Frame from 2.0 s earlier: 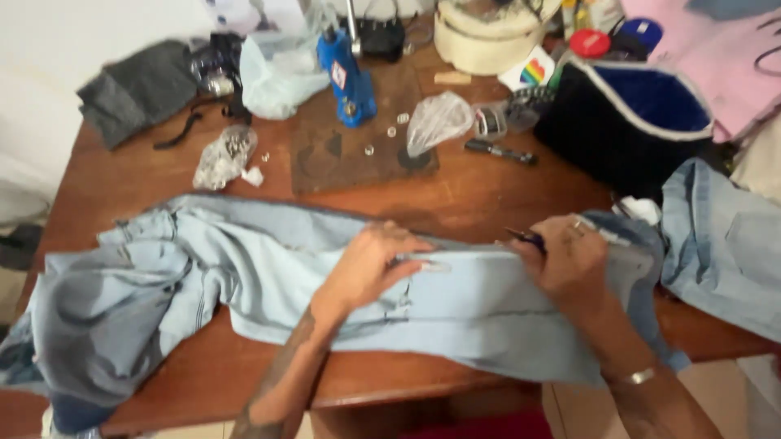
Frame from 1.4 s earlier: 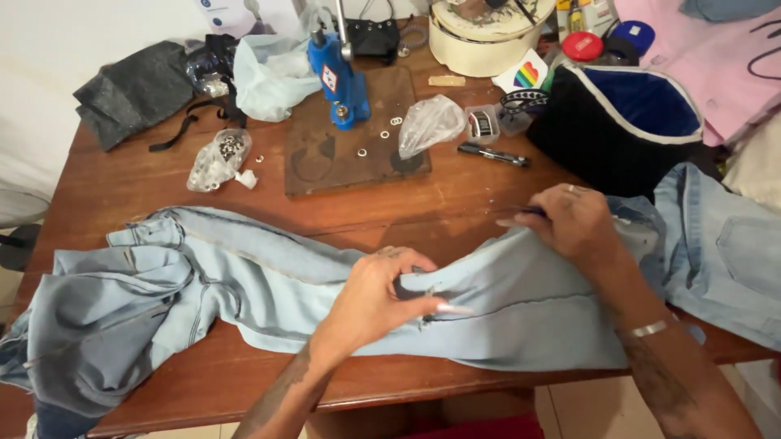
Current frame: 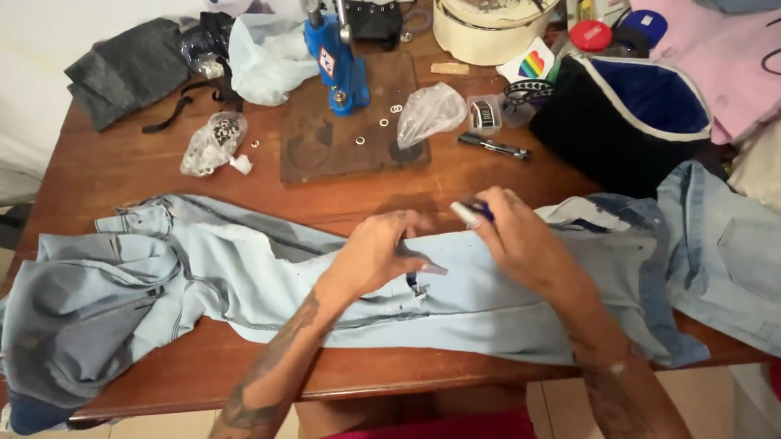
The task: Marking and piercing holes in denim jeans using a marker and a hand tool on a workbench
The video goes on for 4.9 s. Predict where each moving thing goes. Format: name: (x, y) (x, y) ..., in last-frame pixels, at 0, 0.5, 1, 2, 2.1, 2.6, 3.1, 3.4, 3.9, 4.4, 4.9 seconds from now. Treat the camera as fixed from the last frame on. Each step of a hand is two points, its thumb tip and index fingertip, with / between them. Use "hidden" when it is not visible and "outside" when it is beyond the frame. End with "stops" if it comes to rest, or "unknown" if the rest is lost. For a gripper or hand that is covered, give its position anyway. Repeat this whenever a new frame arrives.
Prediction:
blue thread snips: (480, 211) (485, 222) (490, 217) (484, 256) (481, 259) (536, 235) (483, 271) (473, 271) (470, 270) (470, 268) (467, 276)
left hand: (429, 273)/(433, 229) (437, 266)/(438, 216) (441, 244)/(447, 236) (443, 271)/(449, 241) (445, 262)/(450, 252) (432, 251)/(437, 250) (435, 257)/(443, 257) (437, 260)/(446, 261) (440, 262)/(449, 261) (443, 261)/(451, 260) (437, 259)/(446, 254)
right hand: (470, 219)/(474, 203) (465, 232)/(474, 238) (471, 226)/(477, 230) (476, 258)/(478, 252) (474, 261)/(474, 254) (531, 241)/(520, 232) (483, 285)/(503, 270) (475, 283)/(496, 276) (475, 279)/(491, 271) (468, 280)/(480, 266) (465, 291)/(474, 290)

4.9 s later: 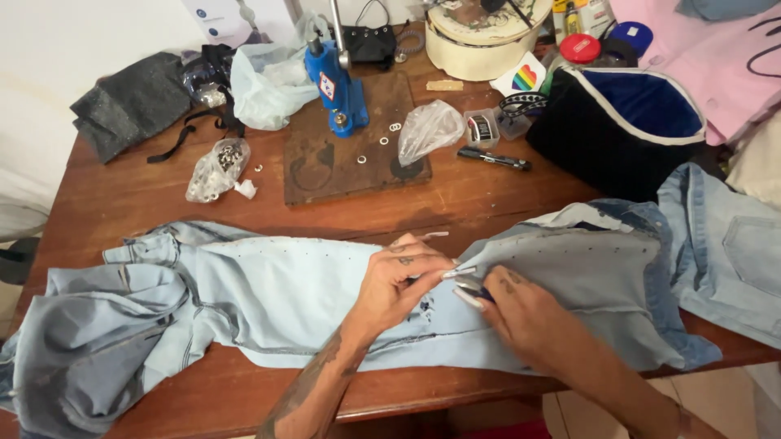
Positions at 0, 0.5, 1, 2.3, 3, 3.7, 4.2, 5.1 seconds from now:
blue thread snips: (476, 288) (470, 280) (468, 278) (473, 284) (469, 279) (469, 283) (506, 253) (508, 227)
left hand: (447, 272)/(456, 267) (448, 271)/(455, 268) (448, 271)/(455, 268) (448, 270)/(456, 267) (451, 271)/(459, 268) (448, 269)/(453, 267) (449, 275)/(452, 267) (429, 264)/(434, 258)
right hand: (476, 302)/(484, 302) (471, 295)/(480, 288) (468, 295)/(480, 291) (470, 301)/(488, 315) (467, 296)/(485, 306) (466, 301)/(482, 316) (493, 259)/(505, 247) (493, 233)/(513, 219)

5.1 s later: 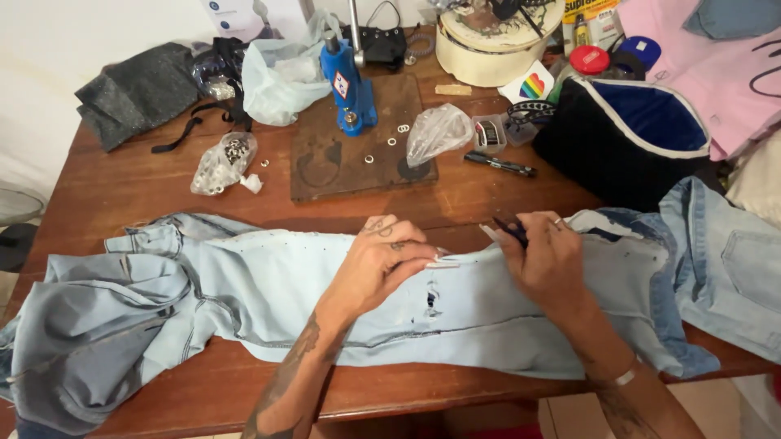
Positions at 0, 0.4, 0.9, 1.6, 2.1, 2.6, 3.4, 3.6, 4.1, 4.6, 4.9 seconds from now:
blue thread snips: (511, 230) (473, 212) (476, 218) (485, 212) (486, 209) (496, 204) (465, 277) (465, 277) (462, 275) (472, 271) (463, 279)
left hand: (434, 264)/(439, 258) (422, 255)/(423, 239) (432, 269)/(432, 235) (446, 277)/(446, 247) (438, 268)/(446, 258) (432, 264)/(441, 257) (425, 270)/(443, 262) (425, 270)/(443, 261) (429, 266)/(446, 266) (429, 267)/(442, 261) (430, 266)/(441, 261)
right hand: (497, 235)/(517, 223) (462, 224)/(478, 207) (464, 224)/(482, 219) (473, 218)/(490, 214) (474, 217)/(486, 213) (486, 211)/(498, 214) (470, 297)/(486, 282) (472, 296)/(488, 280) (467, 290)/(483, 286) (473, 289)/(478, 292) (462, 298)/(476, 299)

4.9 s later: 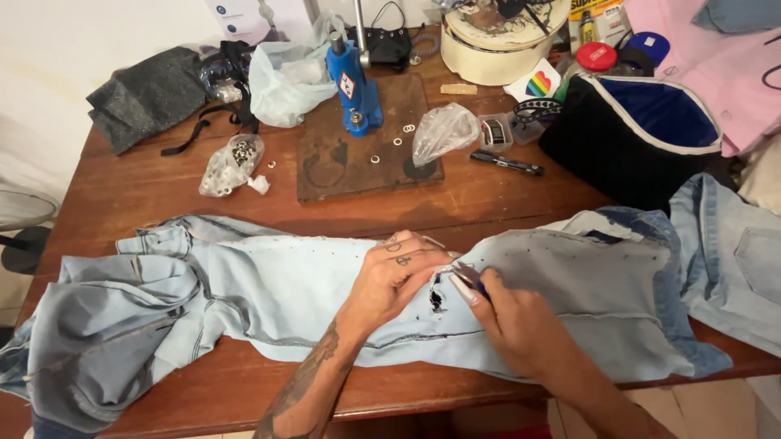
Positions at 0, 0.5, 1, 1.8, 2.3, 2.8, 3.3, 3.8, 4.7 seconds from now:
blue thread snips: (472, 279) (472, 277) (494, 205) (489, 198) (455, 198) (453, 186) (473, 296) (454, 269) (451, 268)
left hand: (440, 265)/(450, 260) (440, 270)/(451, 261) (428, 271)/(434, 249) (423, 260)/(429, 248) (429, 279)/(425, 256) (420, 257)/(424, 253) (413, 261)/(425, 254) (418, 262)/(426, 258) (419, 264)/(430, 261)
right hand: (471, 298)/(485, 299) (473, 291)/(483, 304) (482, 212)/(498, 205) (478, 200)/(493, 198) (442, 209)/(462, 210) (446, 198)/(464, 197) (471, 313)/(503, 302) (457, 285)/(478, 273) (456, 285)/(467, 276)

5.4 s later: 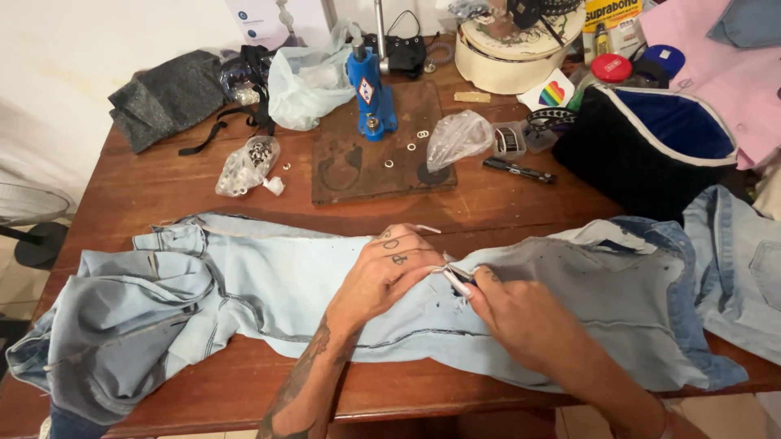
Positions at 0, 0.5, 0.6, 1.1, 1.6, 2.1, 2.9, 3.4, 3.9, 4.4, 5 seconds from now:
light blue ripped jeans: (402, 300) (402, 300) (401, 302) (401, 301) (402, 305) (402, 302) (393, 312) stops
blue thread snips: (463, 277) (480, 224) (480, 222) (487, 211) (486, 205) (483, 206) (501, 294) (463, 285) (455, 286) stops
left hand: (434, 267)/(447, 264) (436, 266)/(446, 261) (434, 270)/(437, 252) (413, 262)/(414, 258) (413, 277)/(422, 243) (419, 263)/(420, 258) (419, 271)/(421, 265) (412, 283)/(424, 272) (414, 288)/(427, 281) (418, 289)/(427, 282) (424, 289)/(430, 278)
right hand: (470, 297)/(477, 280) (466, 230)/(486, 218) (467, 229)/(488, 224) (476, 219)/(492, 221) (477, 215)/(491, 220) (473, 214)/(491, 223) (507, 319)/(526, 298) (475, 305)/(497, 295) (466, 300)/(500, 307) (460, 304)/(490, 308) (462, 310)/(479, 296)

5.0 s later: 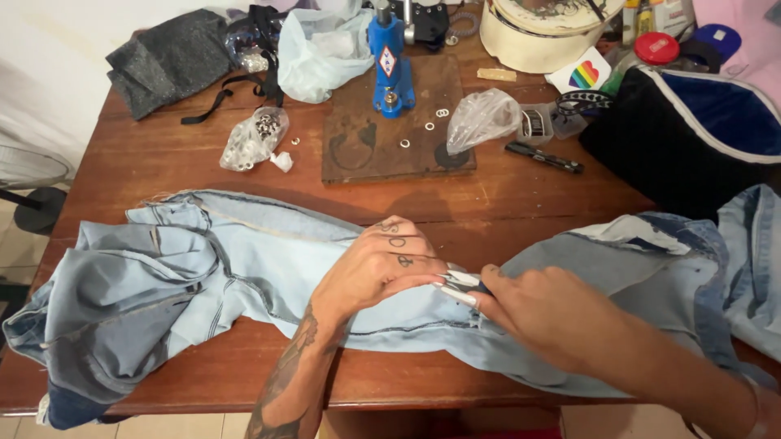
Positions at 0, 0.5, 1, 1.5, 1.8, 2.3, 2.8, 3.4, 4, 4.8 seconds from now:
light blue ripped jeans: (409, 305) (409, 305) (407, 304) (407, 308) (434, 298) (460, 298) (462, 296) (449, 297) (442, 296) (448, 292)
blue thread snips: (470, 283) (469, 281) (466, 278) (521, 272) (548, 222) (494, 185) (511, 196) (499, 199) (475, 216) (505, 193)
left hand: (442, 283)/(448, 271) (440, 278)/(449, 268) (440, 280)/(450, 268) (437, 274)/(446, 262) (422, 262)/(424, 249) (463, 256)/(461, 248) (315, 245)/(319, 235) (240, 236)/(234, 236) (240, 184)/(245, 182) (457, 259)/(462, 251)
right hand: (477, 303)/(494, 289) (477, 301)/(499, 299) (474, 301)/(494, 305) (509, 279)/(515, 242) (535, 231)/(558, 213) (484, 202)/(502, 192) (497, 203)/(510, 210) (493, 211)/(507, 212) (465, 226)/(472, 228) (488, 190)/(493, 211)

